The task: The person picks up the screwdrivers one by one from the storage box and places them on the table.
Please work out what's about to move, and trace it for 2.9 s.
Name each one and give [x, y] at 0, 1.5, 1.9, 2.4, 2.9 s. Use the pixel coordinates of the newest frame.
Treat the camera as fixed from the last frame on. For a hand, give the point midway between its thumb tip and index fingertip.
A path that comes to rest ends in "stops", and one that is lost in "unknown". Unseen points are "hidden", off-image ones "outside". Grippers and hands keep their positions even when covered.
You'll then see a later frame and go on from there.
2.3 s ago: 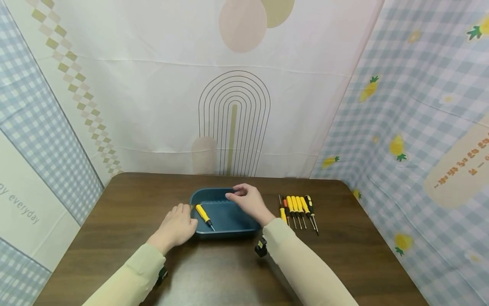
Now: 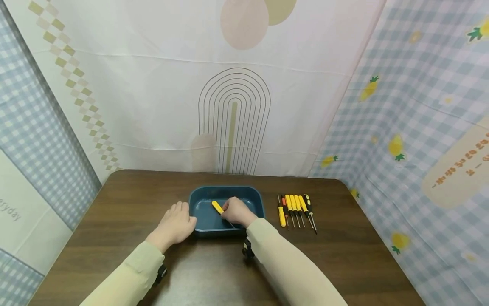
yellow-handled screwdriver: [222, 212] [298, 191] [312, 196] [317, 208] hidden
right hand: [224, 214] [300, 190] [313, 196] [318, 208] unknown

